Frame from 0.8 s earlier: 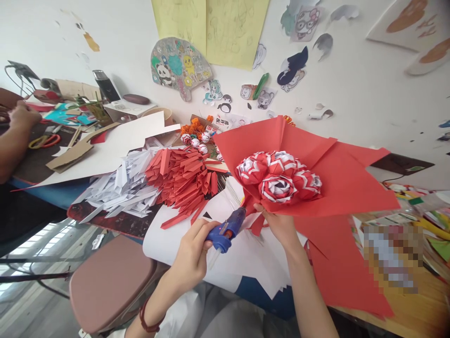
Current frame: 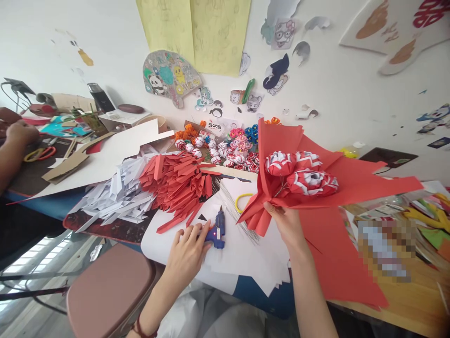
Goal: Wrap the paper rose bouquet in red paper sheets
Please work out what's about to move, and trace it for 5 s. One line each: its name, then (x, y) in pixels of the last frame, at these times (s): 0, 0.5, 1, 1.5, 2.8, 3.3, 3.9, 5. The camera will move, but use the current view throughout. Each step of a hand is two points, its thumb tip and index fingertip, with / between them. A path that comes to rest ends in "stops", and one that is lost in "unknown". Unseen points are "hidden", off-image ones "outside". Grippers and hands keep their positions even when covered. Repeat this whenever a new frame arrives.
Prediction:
paper rose bouquet in red wrapping: (295, 178) (281, 183) (273, 186) (271, 181) (282, 186) (289, 188) (286, 189) (296, 173)
blue hot glue gun: (217, 232) (199, 243) stops
left hand: (207, 242)/(210, 223) (246, 211)/(242, 213) (245, 211)/(243, 214) (249, 210)/(247, 213) (240, 229)/(254, 221) (246, 231)/(256, 220) (248, 237)/(261, 224) (255, 208)/(262, 192)
right hand: (266, 202)/(267, 197) (257, 215)/(253, 207) (254, 215)/(254, 201) (254, 214)/(252, 206) (255, 221)/(253, 207) (257, 221)/(252, 211) (257, 224)/(251, 209) (264, 198)/(262, 189)

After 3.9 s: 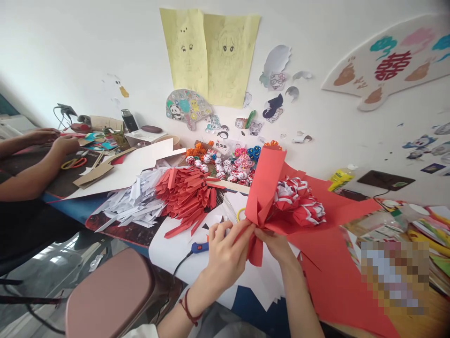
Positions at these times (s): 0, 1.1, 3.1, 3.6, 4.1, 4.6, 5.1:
paper rose bouquet in red wrapping: (278, 199) (288, 187) (320, 208) (311, 201) (299, 191) (292, 191) (287, 191)
left hand: (245, 237)/(256, 226) (253, 215)/(259, 202) (287, 261)/(294, 234) (276, 248)/(281, 221) (268, 221)/(271, 208) (267, 220)/(268, 205) (262, 220)/(264, 204)
right hand: (254, 229)/(250, 217) (262, 208)/(261, 200) unknown

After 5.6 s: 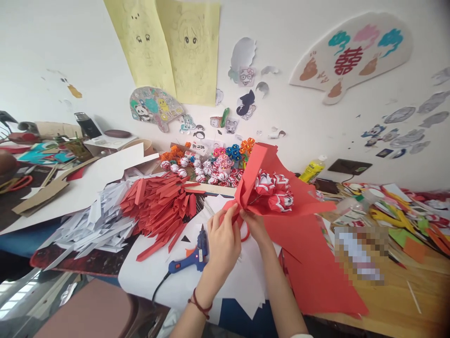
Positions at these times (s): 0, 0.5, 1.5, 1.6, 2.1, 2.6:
paper rose bouquet in red wrapping: (266, 192) (264, 192) (226, 183) (228, 182) (236, 186) (260, 179)
left hand: (233, 223)/(237, 206) (242, 224)/(239, 205) (240, 227)/(239, 223) (239, 229)/(240, 224) (235, 234)/(243, 230) (246, 218)/(242, 219)
right hand: (240, 210)/(239, 202) (237, 213)/(238, 206) (272, 218)/(263, 215) (267, 214)/(255, 206) (252, 226)/(236, 214) (248, 219)/(249, 204)

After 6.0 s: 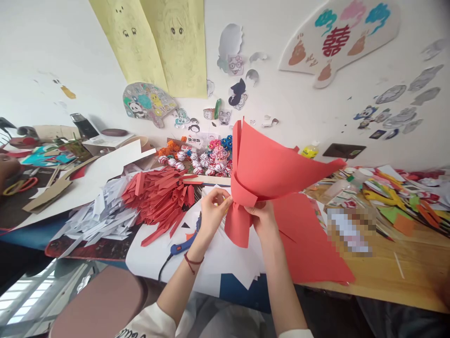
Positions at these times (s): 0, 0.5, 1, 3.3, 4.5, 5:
paper rose bouquet in red wrapping: (264, 175) (280, 175) (276, 179) (246, 171) (255, 172) (253, 170)
left hand: (234, 196)/(231, 198) (239, 209)/(240, 198) (239, 211)/(239, 201) (222, 213)/(219, 196) (233, 201)/(226, 199) (234, 202)/(223, 196)
right hand: (244, 204)/(247, 193) (243, 205)/(246, 198) (242, 207)/(242, 204) (237, 204)/(230, 197) (240, 208)/(239, 202) unknown

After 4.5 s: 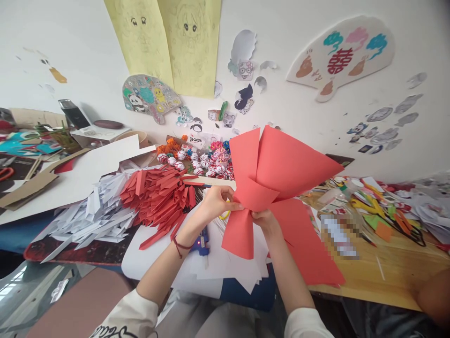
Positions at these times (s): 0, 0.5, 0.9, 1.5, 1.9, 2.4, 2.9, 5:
paper rose bouquet in red wrapping: (266, 178) (265, 177) (266, 173) (271, 167) (260, 170) (255, 172) (257, 174) (272, 197)
left hand: (244, 206)/(237, 203) (245, 207)/(233, 200) (246, 199)/(235, 190) (241, 205)/(240, 200) (237, 193)/(240, 193) (237, 193)/(239, 193) (236, 197)/(238, 199) (250, 241)/(244, 217)

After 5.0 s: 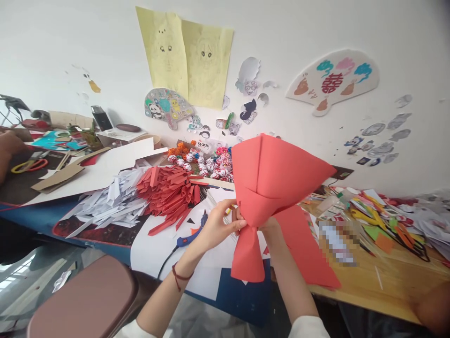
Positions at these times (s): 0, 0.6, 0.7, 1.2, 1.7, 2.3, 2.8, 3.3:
paper rose bouquet in red wrapping: (266, 188) (261, 179) (261, 180) (255, 173) (246, 172) (254, 174) stops
left hand: (246, 222)/(242, 204) (246, 210)/(248, 201) (246, 210)/(247, 200) (238, 201)/(234, 191) (233, 200)/(230, 193) (236, 203)/(240, 201) unknown

